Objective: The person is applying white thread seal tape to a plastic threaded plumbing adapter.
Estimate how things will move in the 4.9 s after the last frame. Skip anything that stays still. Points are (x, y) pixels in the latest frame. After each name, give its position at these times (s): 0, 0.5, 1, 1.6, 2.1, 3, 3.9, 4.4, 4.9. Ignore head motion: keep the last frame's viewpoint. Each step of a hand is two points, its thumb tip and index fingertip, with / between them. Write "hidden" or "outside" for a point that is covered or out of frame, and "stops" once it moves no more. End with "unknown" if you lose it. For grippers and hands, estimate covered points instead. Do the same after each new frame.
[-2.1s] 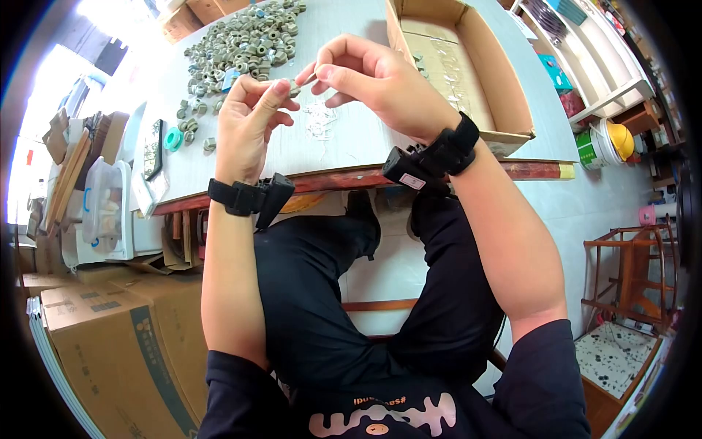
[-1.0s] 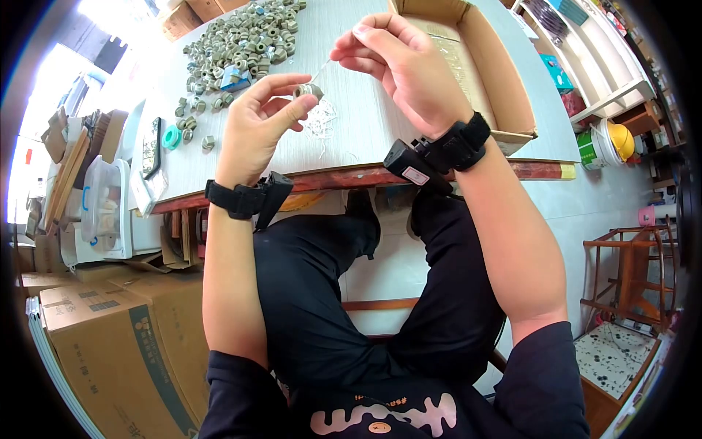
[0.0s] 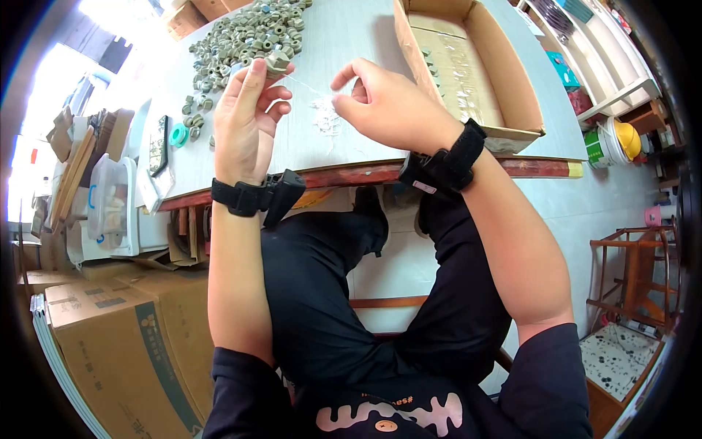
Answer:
grey-green threaded plastic adapter: (276, 64) (293, 70) (335, 100) (312, 83) (303, 85) (327, 91) (328, 88) (335, 95) (329, 98)
strand of white thread seal tape: (311, 89) (322, 60) (355, 53) hidden hidden hidden hidden hidden (347, 86)
left hand: (253, 67)/(270, 66) (265, 71)/(287, 67) (319, 96)/(324, 80) (306, 92)/(302, 73) (309, 93)/(304, 74) (327, 106)/(322, 76) (328, 104)/(327, 69) (337, 110)/(337, 76) (324, 109)/(332, 78)
right hand: (333, 103)/(345, 93) (344, 47)/(326, 63) (369, 28)/(347, 37) (332, 80)/(339, 83) (323, 87)/(319, 78) (339, 102)/(347, 96) (352, 95)/(352, 81) (359, 94)/(358, 92) (358, 84)/(356, 92)

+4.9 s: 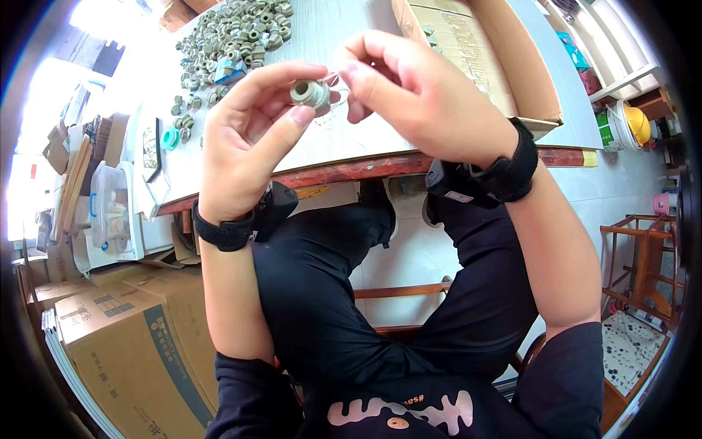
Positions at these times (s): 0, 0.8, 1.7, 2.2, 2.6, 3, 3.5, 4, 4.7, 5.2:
grey-green threaded plastic adapter: (310, 94) (305, 99) (312, 91) (309, 106) (294, 89) (285, 89) (275, 91) (300, 102) (307, 100) (301, 95)
left hand: (305, 109)/(313, 69) (300, 110)/(296, 61) (313, 98)/(327, 71) (300, 120)/(335, 83) (269, 94)/(309, 61) (258, 95)/(299, 64) (255, 89)/(285, 74) (279, 90)/(306, 100) (289, 92)/(326, 82) (287, 97)/(323, 73)
right hand: (344, 75)/(344, 85) (347, 67)/(340, 72) (340, 79)/(343, 68) (350, 57)/(350, 56) (368, 47)/(368, 57) (334, 76)/(345, 82) (304, 81)/(293, 62) (317, 95)/(328, 87) (337, 88)/(336, 81) (351, 61)/(349, 57)

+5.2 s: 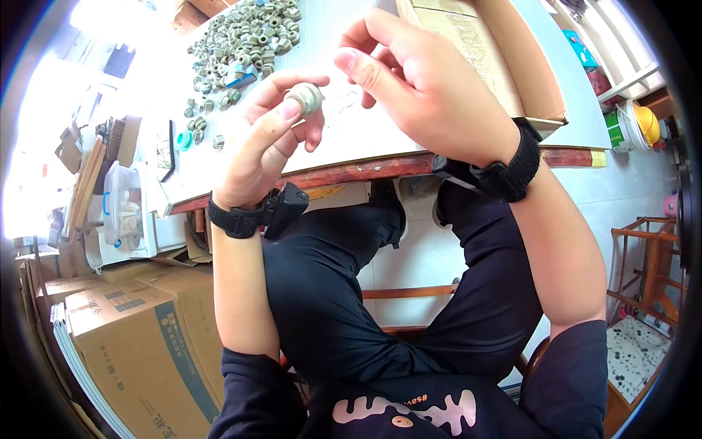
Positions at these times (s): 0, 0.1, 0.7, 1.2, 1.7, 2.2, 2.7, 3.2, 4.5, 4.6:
grey-green threaded plastic adapter: (305, 100) (304, 97) (310, 98) (307, 96) (300, 88) (271, 83) (277, 87) (293, 93) (282, 92) (276, 90)
left hand: (291, 102)/(325, 79) (291, 99)/(323, 77) (294, 93)/(320, 87) (288, 90)/(320, 85) (279, 83)/(310, 76) (248, 80)/(268, 75) (266, 80)/(279, 84) (281, 84)/(297, 89) (264, 88)/(282, 80) (259, 87)/(275, 80)
right hand: (348, 67)/(348, 63) (344, 77)/(345, 68) (329, 93)/(336, 84) (334, 105)/(336, 87) (337, 108)/(349, 99) (346, 94)/(358, 88) (331, 79)/(334, 80) (309, 91)/(304, 79) (321, 77)/(320, 81) (321, 82)/(321, 88)

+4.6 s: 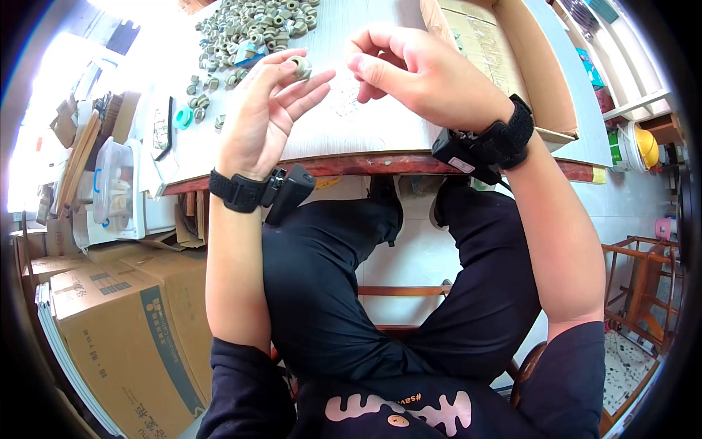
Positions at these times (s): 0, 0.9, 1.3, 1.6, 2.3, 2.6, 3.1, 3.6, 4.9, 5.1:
grey-green threaded plastic adapter: (299, 68) (286, 66) (315, 64) (318, 76) (311, 65) (309, 64) (314, 63) (306, 64) (312, 60) (317, 61)
left hand: (282, 62)/(299, 57) (269, 60)/(285, 52) (302, 62)/(312, 49) (308, 65)/(326, 55) (284, 61)/(298, 58) (285, 62)/(296, 56) (288, 63)/(301, 56) (282, 59)/(309, 45) (283, 52)/(308, 53) (288, 55)/(317, 45)
right hand: (356, 64)/(351, 71) (375, 69)/(368, 77) (341, 67)/(343, 52) (342, 69)/(342, 63) (350, 51)/(343, 60) (347, 49)/(348, 51) (349, 43)/(331, 55) (342, 66)/(350, 70) (363, 39)/(363, 31) (365, 28)/(365, 34)

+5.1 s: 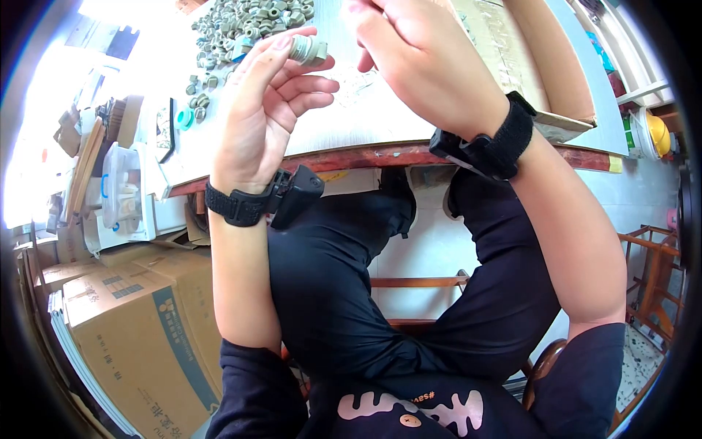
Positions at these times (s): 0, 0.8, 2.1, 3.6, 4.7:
grey-green threaded plastic adapter: (308, 50) (307, 57) (310, 58) (319, 80) (327, 91)
left hand: (274, 46)/(308, 33) (293, 42)/(304, 53) (286, 56)/(299, 23) (314, 102)/(287, 23) (330, 103)/(308, 25)
right hand: (355, 9)/(358, 15) (331, 48)/(335, 40) (351, 41)/(366, 54) (378, 37)/(378, 40) (358, 109)/(378, 92)

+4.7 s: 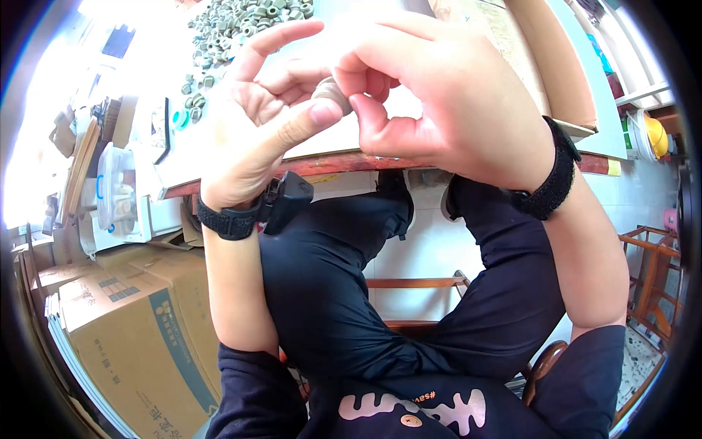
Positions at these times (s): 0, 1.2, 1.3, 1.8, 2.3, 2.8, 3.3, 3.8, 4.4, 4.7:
grey-green threaded plastic adapter: (331, 97) (332, 85) (330, 86) (331, 98) (358, 114) (357, 110) (379, 125) (377, 118) (369, 128) (373, 134)
left hand: (335, 110)/(311, 25) (341, 112)/(320, 29) (339, 115)/(317, 33) (338, 122)/(331, 66) (361, 137)/(341, 52) (365, 134)/(344, 66) (381, 150)/(362, 71) (376, 153)/(353, 61) (352, 99)/(361, 88) (359, 108)/(365, 103)
right hand: (365, 116)/(386, 99) (375, 53)/(376, 45) (381, 56)/(383, 54) (374, 101)/(348, 81) (396, 103)/(389, 88) (400, 104)/(380, 85) (407, 119)/(414, 113) (440, 126)/(410, 96) (418, 137)/(400, 117) (421, 150)/(398, 127)

